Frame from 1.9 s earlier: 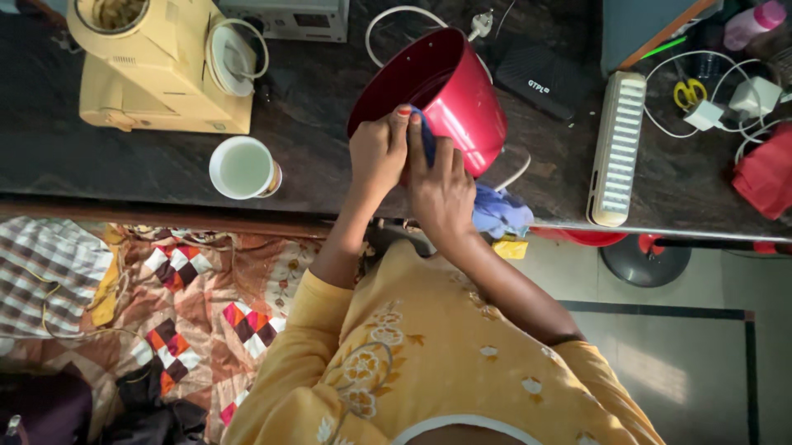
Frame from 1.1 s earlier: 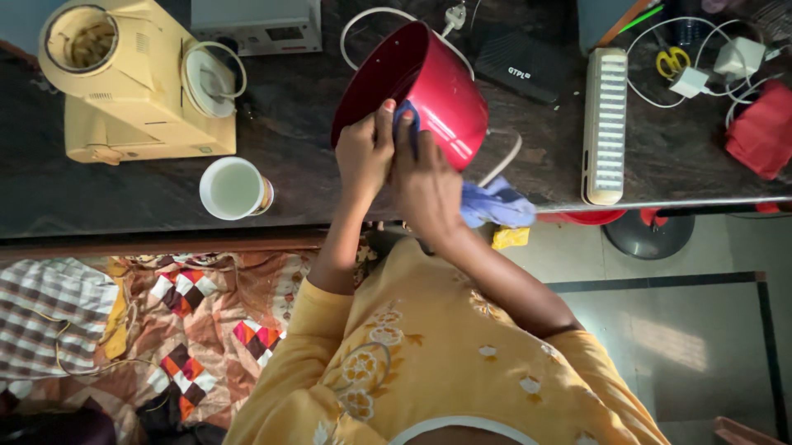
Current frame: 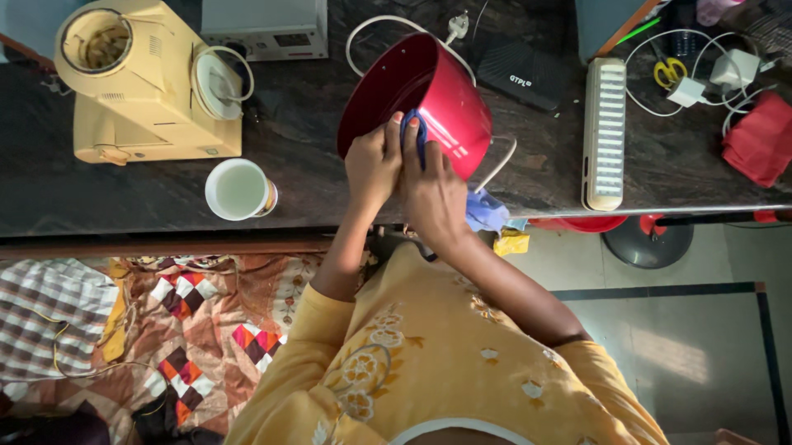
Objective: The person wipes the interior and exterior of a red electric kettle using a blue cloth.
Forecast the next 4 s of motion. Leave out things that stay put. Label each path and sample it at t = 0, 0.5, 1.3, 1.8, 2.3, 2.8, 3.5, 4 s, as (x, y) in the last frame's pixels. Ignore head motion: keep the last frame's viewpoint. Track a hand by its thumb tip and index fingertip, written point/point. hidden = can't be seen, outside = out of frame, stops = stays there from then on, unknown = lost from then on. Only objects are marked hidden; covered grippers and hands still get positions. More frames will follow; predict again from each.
blue cloth: (479, 206) (476, 218) (448, 217) (484, 199) (492, 208) (464, 200) (479, 189) (492, 196)
left hand: (399, 118)/(405, 132) (402, 126)/(407, 143) (402, 127)/(407, 138) (403, 130)/(407, 133) (401, 131)/(408, 132) (407, 134)/(410, 144) (406, 134)/(410, 137) (401, 127)/(407, 127)
right hand: (407, 170)/(416, 122) (491, 142)/(490, 141) (443, 148)/(454, 108) (494, 122)/(492, 127) (423, 163)/(427, 121) (469, 124)/(467, 91) (485, 109)/(483, 107) (414, 169)/(422, 125)

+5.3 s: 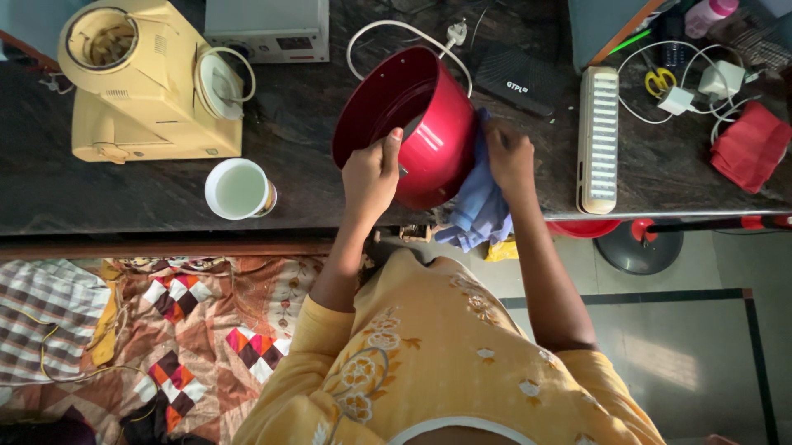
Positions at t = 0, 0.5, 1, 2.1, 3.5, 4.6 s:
red electric kettle pot with white cord: (406, 125) (408, 118) (407, 114) (404, 118) (393, 132) (380, 136)
blue cloth: (478, 203) (445, 200) (479, 204) (496, 201) (465, 189) (446, 183)
left hand: (399, 130)/(399, 158) (394, 122)/(395, 150) (385, 111)/(387, 142) (385, 114)/(384, 153) (386, 136)/(381, 166) (401, 170)/(368, 175)
right hand: (494, 129)/(491, 122) (440, 128)/(447, 102) (410, 158)/(418, 119) (425, 147)/(424, 144) (467, 118)/(463, 110) (443, 100)/(445, 92)

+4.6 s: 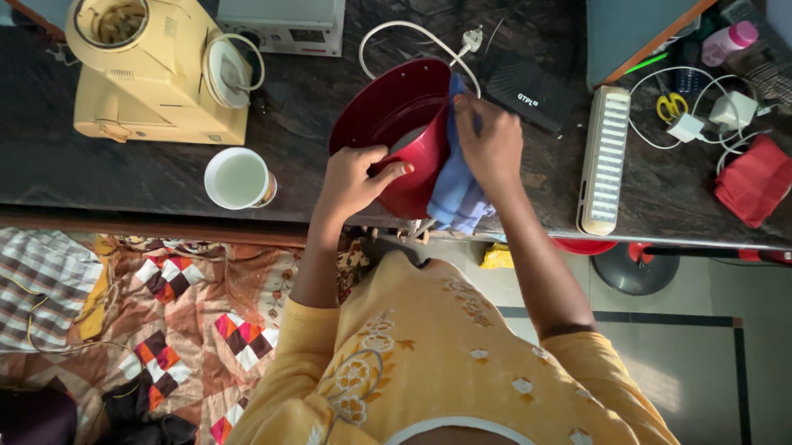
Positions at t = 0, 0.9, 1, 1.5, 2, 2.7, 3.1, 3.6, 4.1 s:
red electric kettle pot with white cord: (394, 133) (394, 134) (392, 134) (418, 124) (405, 125) (413, 131) (408, 131) stops
blue cloth: (457, 185) (459, 206) (460, 203) (449, 186) (460, 192) (469, 217) (476, 191) (453, 127) (476, 183)
left hand: (412, 169)/(378, 172) (421, 153)/(402, 160) (438, 152)/(411, 161) (427, 127)/(413, 150) (426, 140)/(404, 167) (423, 142)/(400, 168) (428, 143)/(403, 168) (426, 145)/(401, 168) (426, 154)/(390, 171)
right hand: (460, 101)/(463, 93) (478, 148)/(471, 145) (476, 146)/(470, 145) (447, 148)/(453, 122) (472, 117)/(474, 107) (495, 153)/(495, 150) (479, 116)/(480, 106) (445, 147)/(450, 121) (482, 98)/(475, 90)

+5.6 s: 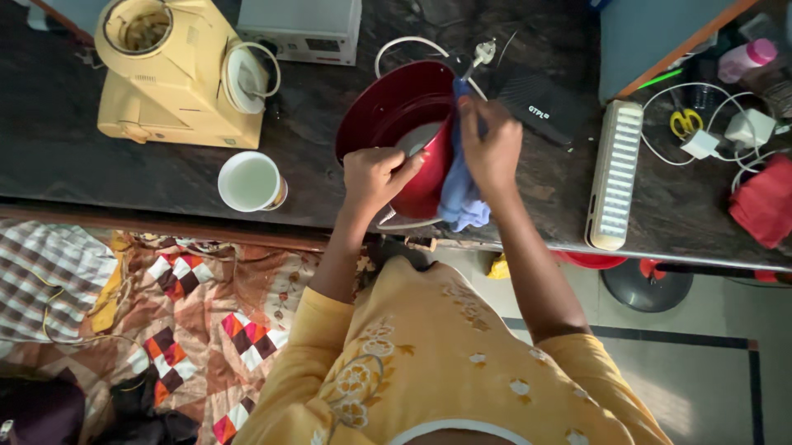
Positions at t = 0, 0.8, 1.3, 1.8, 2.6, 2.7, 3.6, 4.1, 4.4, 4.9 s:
red electric kettle pot with white cord: (401, 136) (412, 139) (407, 135) (411, 138) (410, 134) (409, 133) (417, 129) stops
blue cloth: (462, 188) (476, 206) (458, 192) (476, 205) (476, 196) (469, 186) (457, 166) (457, 200) (469, 164) (456, 200)
left hand: (425, 155)/(392, 173) (425, 159)/(391, 176) (422, 159)/(393, 175) (424, 155)/(394, 173) (428, 152)/(402, 171) stops
right hand: (466, 104)/(468, 100) (495, 150)/(494, 145) (471, 145)/(473, 127) (495, 141)/(495, 136) (486, 132)/(493, 128) (478, 139)/(486, 122) (444, 180)/(456, 155) (428, 209)/(425, 197) (459, 168)/(467, 152) (430, 210)/(428, 197)

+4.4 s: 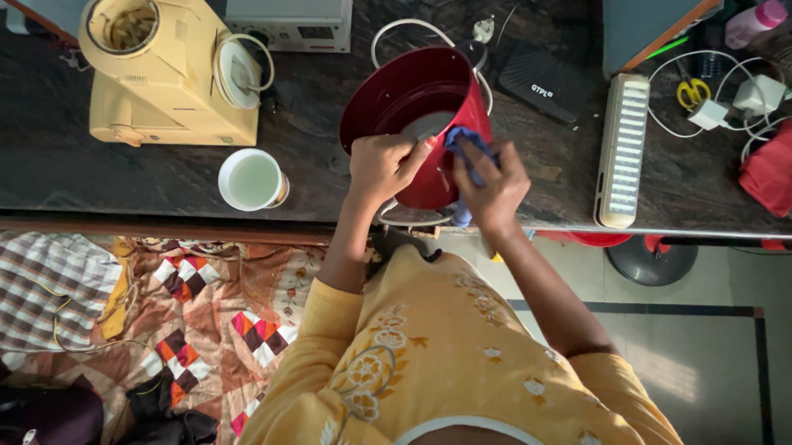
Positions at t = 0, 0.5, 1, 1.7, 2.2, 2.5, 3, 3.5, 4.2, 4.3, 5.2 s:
red electric kettle pot with white cord: (416, 122) (417, 119) (406, 122) (378, 148) (405, 128) (411, 117) (411, 117) (403, 117) (406, 123) stops
blue cloth: (468, 153) (457, 191) (475, 178) (459, 195) (465, 194) (467, 196) (464, 197) (484, 203) (495, 157) (500, 179) (497, 170)
left hand: (433, 140)/(405, 163) (432, 141)/(405, 164) (421, 141)/(400, 162) (433, 155)/(420, 154) (452, 171)/(426, 163) (439, 171)/(397, 175) (439, 185)/(408, 178) (459, 171)/(429, 181) (457, 180)/(434, 187) stops
right hand: (457, 158)/(465, 141) (430, 202)/(428, 189) (483, 120)/(492, 122) (461, 154)/(461, 143) (477, 152)/(480, 148) (491, 154)/(489, 153) (494, 142)/(488, 147) (523, 155)/(518, 156) (484, 165)/(486, 156) (490, 147)/(492, 140) (480, 174)/(483, 164)

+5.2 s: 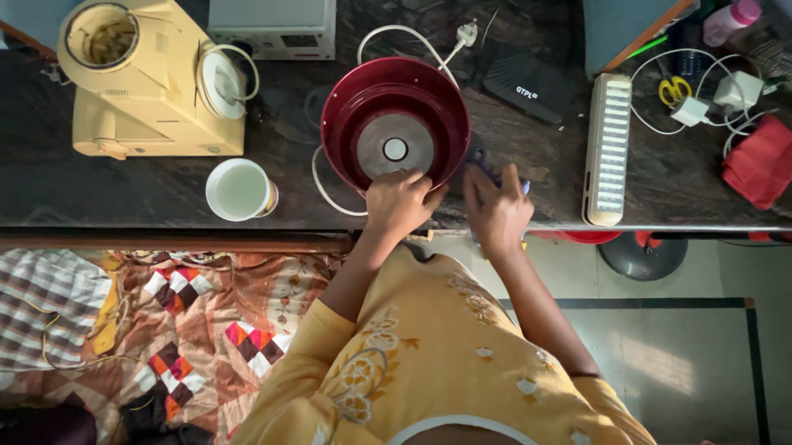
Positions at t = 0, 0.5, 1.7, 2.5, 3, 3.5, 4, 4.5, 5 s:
blue cloth: (485, 173) (485, 182) (486, 175) (481, 178) (460, 199) (475, 190) (483, 190) (482, 179) (470, 174)
right hand: (468, 177)/(471, 168) (478, 146)/(479, 135) (470, 161)/(482, 150) (474, 151)/(472, 137) (454, 189)/(458, 181) (465, 175)/(470, 169) (476, 132)/(479, 124) (473, 155)/(476, 142) (458, 199)/(457, 182)

